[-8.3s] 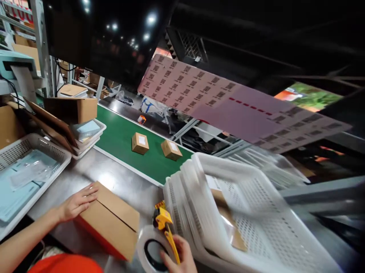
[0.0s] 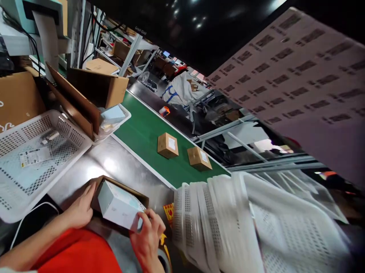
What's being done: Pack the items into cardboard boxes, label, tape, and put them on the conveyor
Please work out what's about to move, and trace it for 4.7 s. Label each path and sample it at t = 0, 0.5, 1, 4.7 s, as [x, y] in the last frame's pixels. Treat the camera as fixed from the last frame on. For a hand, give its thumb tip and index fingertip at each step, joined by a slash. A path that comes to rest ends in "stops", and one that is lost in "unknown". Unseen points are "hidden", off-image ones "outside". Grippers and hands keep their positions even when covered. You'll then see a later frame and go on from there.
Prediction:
light blue product box: [121, 206] [148, 214] [127, 212] [161, 228]
small wrapped white item: [50, 137] [50, 137] [50, 137] [75, 147]
right hand: [140, 218]/[137, 213] [150, 223]/[171, 220] [140, 215]/[143, 206] [142, 222]/[143, 209]

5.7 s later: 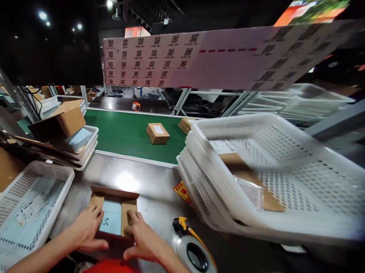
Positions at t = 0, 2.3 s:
brown cardboard shipping box: [114, 218] [106, 224]
yellow tape dispenser with roll: [193, 246] [109, 217]
left hand: [107, 245]/[104, 219] [86, 197]/[86, 204]
right hand: [123, 256]/[129, 242] [133, 233]/[119, 215]

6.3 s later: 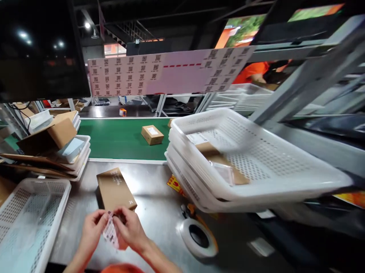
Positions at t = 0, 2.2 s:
white shipping label: [111, 230] [121, 196]
left hand: [109, 213]/[111, 215] [95, 243]/[90, 248]
right hand: [114, 217]/[112, 217] [123, 185]/[125, 185]

